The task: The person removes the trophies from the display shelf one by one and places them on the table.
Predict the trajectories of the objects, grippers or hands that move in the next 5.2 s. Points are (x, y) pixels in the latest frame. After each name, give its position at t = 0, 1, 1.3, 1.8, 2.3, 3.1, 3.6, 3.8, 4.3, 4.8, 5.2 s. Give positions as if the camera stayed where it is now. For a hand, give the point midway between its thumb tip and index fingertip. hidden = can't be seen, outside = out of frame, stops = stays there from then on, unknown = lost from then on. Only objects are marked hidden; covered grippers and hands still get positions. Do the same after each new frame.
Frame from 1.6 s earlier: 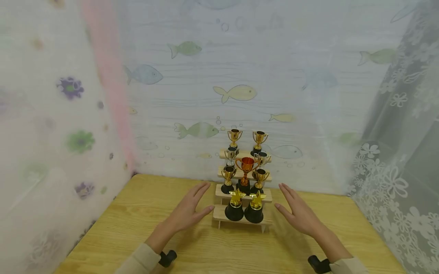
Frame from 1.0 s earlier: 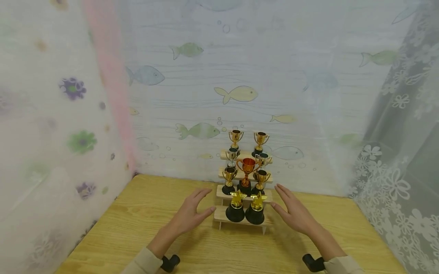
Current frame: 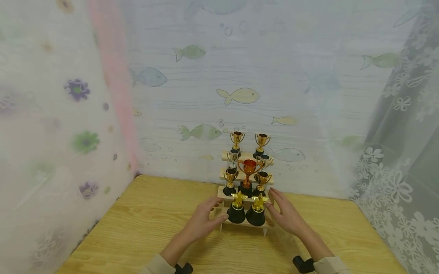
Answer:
gold star trophy with black base: (237, 209) (237, 209) (237, 209) (237, 210) (237, 210) (236, 210) (234, 210) (233, 209) (229, 208) (225, 206) (219, 204)
left hand: (225, 207) (235, 208) (236, 208) (237, 208) (239, 208) (238, 208) (236, 209) (235, 208) (230, 207) (224, 205) (219, 204)

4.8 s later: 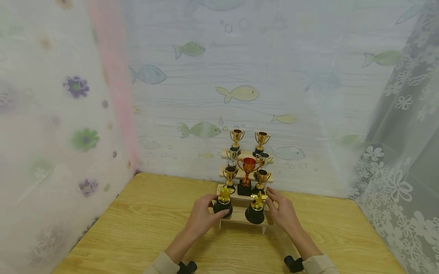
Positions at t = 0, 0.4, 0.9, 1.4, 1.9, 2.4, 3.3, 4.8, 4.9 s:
gold star trophy with black base: (224, 204) (218, 202) (211, 201) (205, 200) (203, 198) (201, 196) (195, 195) stops
left hand: (223, 203) (218, 202) (211, 201) (205, 200) (202, 198) (199, 197) (195, 196) (191, 196) (191, 196)

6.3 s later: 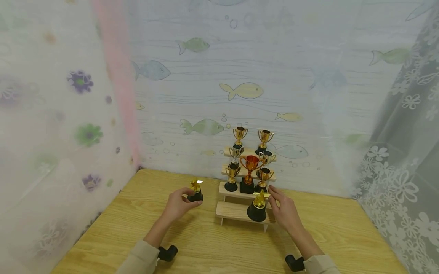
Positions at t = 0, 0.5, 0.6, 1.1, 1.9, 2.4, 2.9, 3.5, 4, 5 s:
left hand: (196, 197) (203, 200) (205, 201) (218, 202) (232, 201) (240, 204) (248, 204) (254, 206) (257, 207) (258, 207)

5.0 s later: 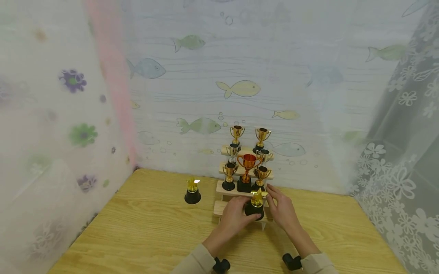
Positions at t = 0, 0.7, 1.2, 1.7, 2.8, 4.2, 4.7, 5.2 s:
gold star trophy with black base: (255, 206) (255, 207) (251, 206) (244, 205) (229, 205) (204, 203) (189, 201) (182, 199)
left hand: (256, 206) (255, 206) (251, 205) (245, 203) (229, 205) (203, 203) (188, 202) (180, 200)

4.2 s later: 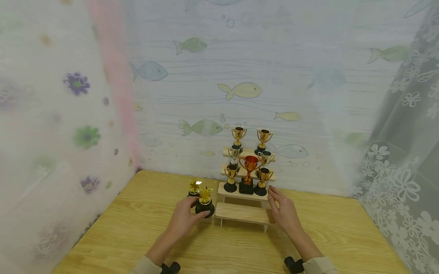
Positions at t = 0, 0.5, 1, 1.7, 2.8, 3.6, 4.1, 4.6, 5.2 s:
gold star trophy with black base: (205, 204) (191, 202) (183, 201) (177, 198) stops
left hand: (204, 205) (190, 203) (182, 201) (175, 200) (171, 202) (185, 207) (198, 204) (211, 199) (222, 189)

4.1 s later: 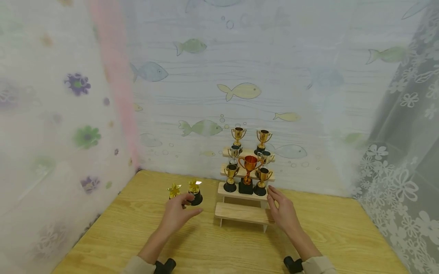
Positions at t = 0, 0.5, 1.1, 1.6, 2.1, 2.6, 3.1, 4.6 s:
left hand: (198, 203) (211, 199) (222, 188) (228, 184) (230, 182) (230, 182) (231, 182) (223, 186)

